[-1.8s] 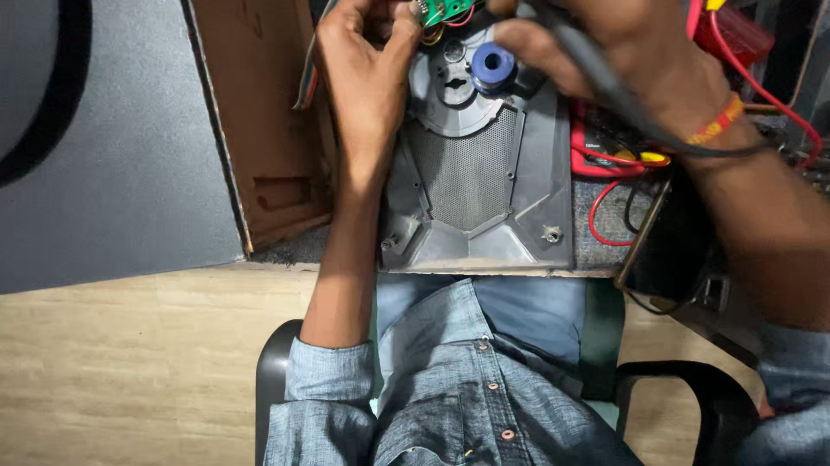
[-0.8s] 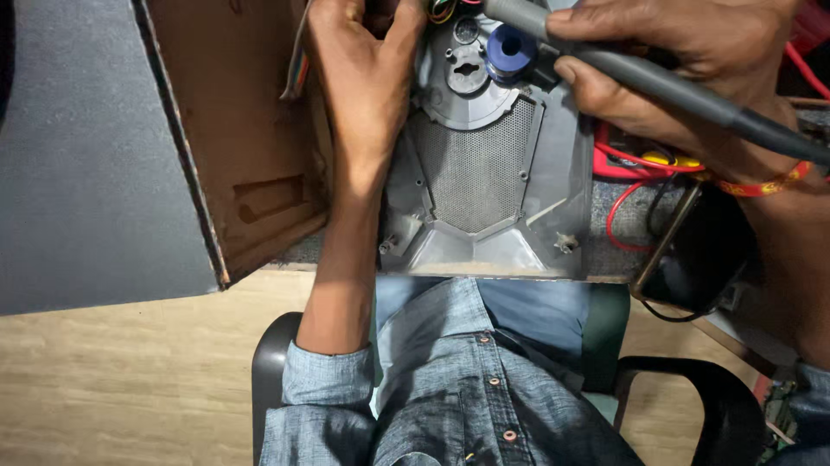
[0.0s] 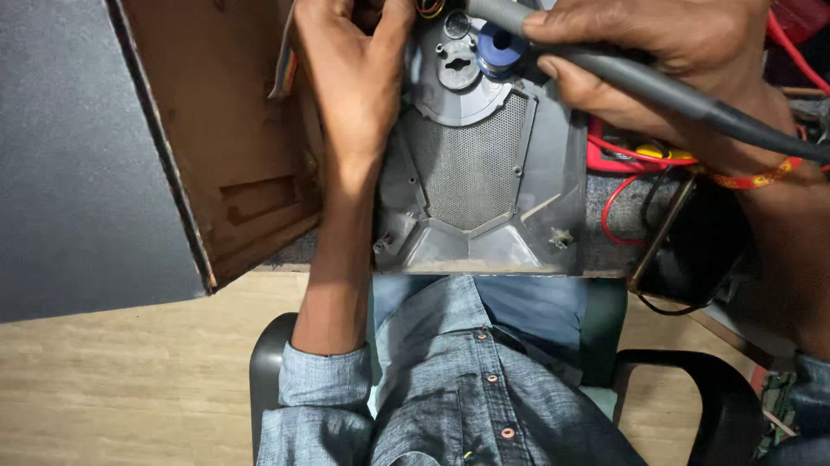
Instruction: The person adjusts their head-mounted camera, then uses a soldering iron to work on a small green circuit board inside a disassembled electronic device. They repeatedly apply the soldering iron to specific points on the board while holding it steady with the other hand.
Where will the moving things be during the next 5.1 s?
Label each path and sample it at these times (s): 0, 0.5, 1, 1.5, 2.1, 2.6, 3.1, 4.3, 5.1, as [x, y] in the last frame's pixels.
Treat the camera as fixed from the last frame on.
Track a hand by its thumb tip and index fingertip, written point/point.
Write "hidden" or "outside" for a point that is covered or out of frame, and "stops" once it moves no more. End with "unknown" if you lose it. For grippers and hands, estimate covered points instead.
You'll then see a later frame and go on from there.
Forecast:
grey soldering iron: [617, 71] [621, 70] [615, 77] [613, 79] [622, 75] [728, 59] hidden [680, 14] [677, 16]
left hand: outside outside/[385, 6] outside outside outside unknown
right hand: [559, 67]/[550, 31] [565, 73]/[560, 31] [555, 69]/[545, 39] [568, 72]/[544, 43] [575, 64]/[559, 34] [551, 37]/[552, 19] unknown

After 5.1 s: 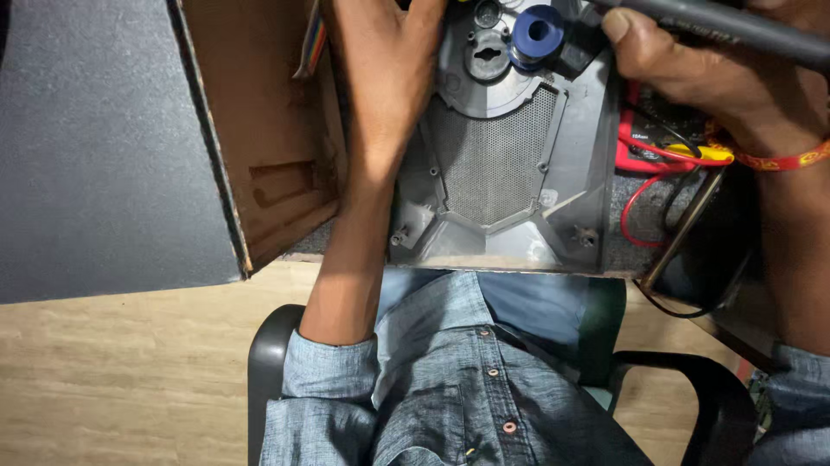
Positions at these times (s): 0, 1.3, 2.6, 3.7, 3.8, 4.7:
grey soldering iron: [713, 22] [716, 23] [724, 24] outside outside [736, 170]
right hand: [628, 29]/[652, 49] [628, 29]/[649, 45] [646, 23]/[660, 42] outside outside [690, 124]/[719, 53]

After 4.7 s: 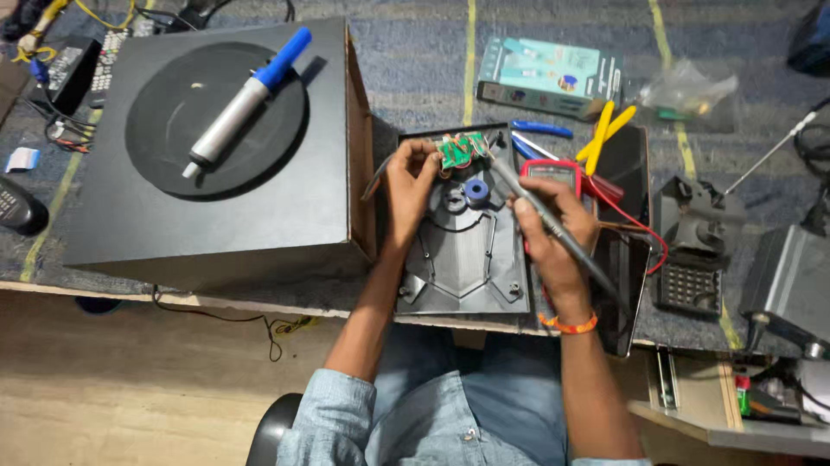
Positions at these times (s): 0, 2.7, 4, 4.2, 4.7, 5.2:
grey soldering iron: [545, 217] hidden [539, 220] [537, 220] [532, 221] [526, 223]
small green circuit board: [462, 150] hidden [486, 154] stops
left hand: [437, 154]/[436, 150] [449, 216]/[435, 200] [459, 167]/[457, 161] stops
right hand: [521, 200]/[524, 180] [425, 218]/[426, 203] [514, 209]/[524, 189] [513, 209]/[522, 190] [511, 209]/[520, 192] [509, 215]/[513, 195]

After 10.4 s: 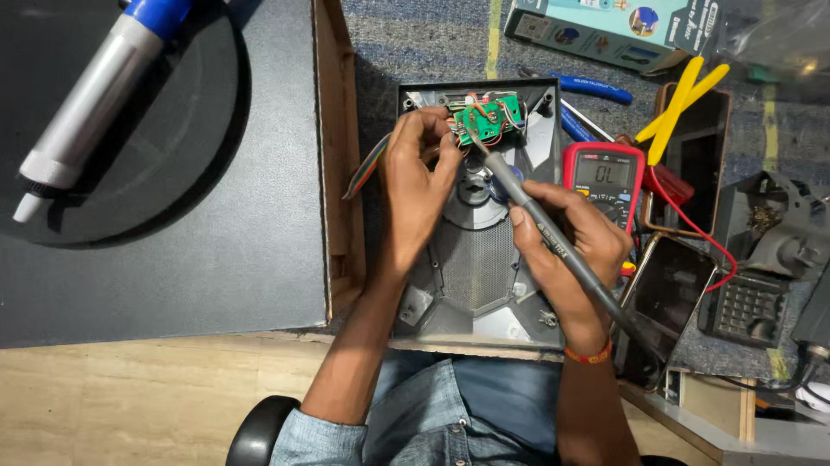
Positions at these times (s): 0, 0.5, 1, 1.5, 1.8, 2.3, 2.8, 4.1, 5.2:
grey soldering iron: [545, 224] [544, 226] [542, 227] [543, 229] [539, 230] [542, 229] [559, 231] [678, 266] [558, 229]
small green circuit board: [488, 118] [488, 118] [490, 117] [489, 119] [489, 118] [490, 117] [490, 124] [492, 138] [491, 124]
left hand: [451, 136]/[444, 127] [453, 138]/[447, 129] [454, 139]/[447, 134] [454, 141]/[447, 133] [453, 141]/[449, 130] [449, 142]/[444, 132] [433, 132]/[444, 116] [466, 169]/[459, 133] [474, 159]/[463, 121]
right hand: [517, 209]/[533, 183] [519, 211]/[535, 185] [518, 212]/[531, 185] [516, 215]/[528, 189] [515, 216]/[526, 188] [524, 214]/[536, 188] [534, 215]/[549, 191] [655, 254]/[676, 222] [534, 224]/[551, 196]

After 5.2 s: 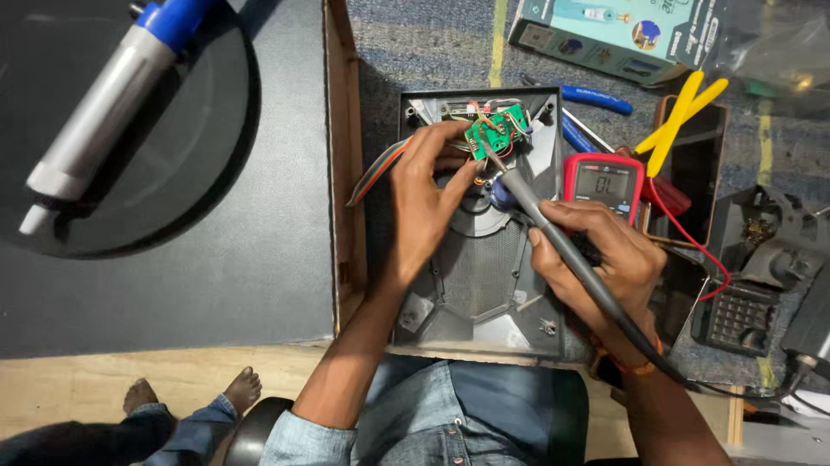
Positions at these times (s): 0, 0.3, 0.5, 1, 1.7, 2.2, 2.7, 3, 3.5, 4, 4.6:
grey soldering iron: [560, 241] [554, 241] [552, 242] [551, 241] [550, 242] [552, 241] [552, 242] [551, 244] [595, 244] [700, 313] outside
small green circuit board: [495, 131] [496, 132] [496, 133] [498, 133] [498, 133] [498, 133] [499, 134] [501, 133] [500, 141] [526, 144] [514, 144]
left hand: [478, 165]/[468, 127] [477, 166]/[467, 127] [477, 167]/[467, 128] [477, 168]/[470, 130] [477, 168]/[469, 130] [479, 167]/[470, 129] [477, 169]/[469, 131] [477, 169]/[472, 132] [481, 172]/[474, 136] [502, 175]/[496, 138] [494, 175]/[487, 138]
right hand: [536, 235]/[554, 208] [534, 233]/[549, 208] [533, 234]/[546, 210] [531, 236]/[544, 208] [528, 237]/[541, 210] [531, 236]/[546, 209] [531, 236]/[546, 209] [529, 240]/[542, 213] [583, 253]/[606, 226] outside [823, 401]/outside

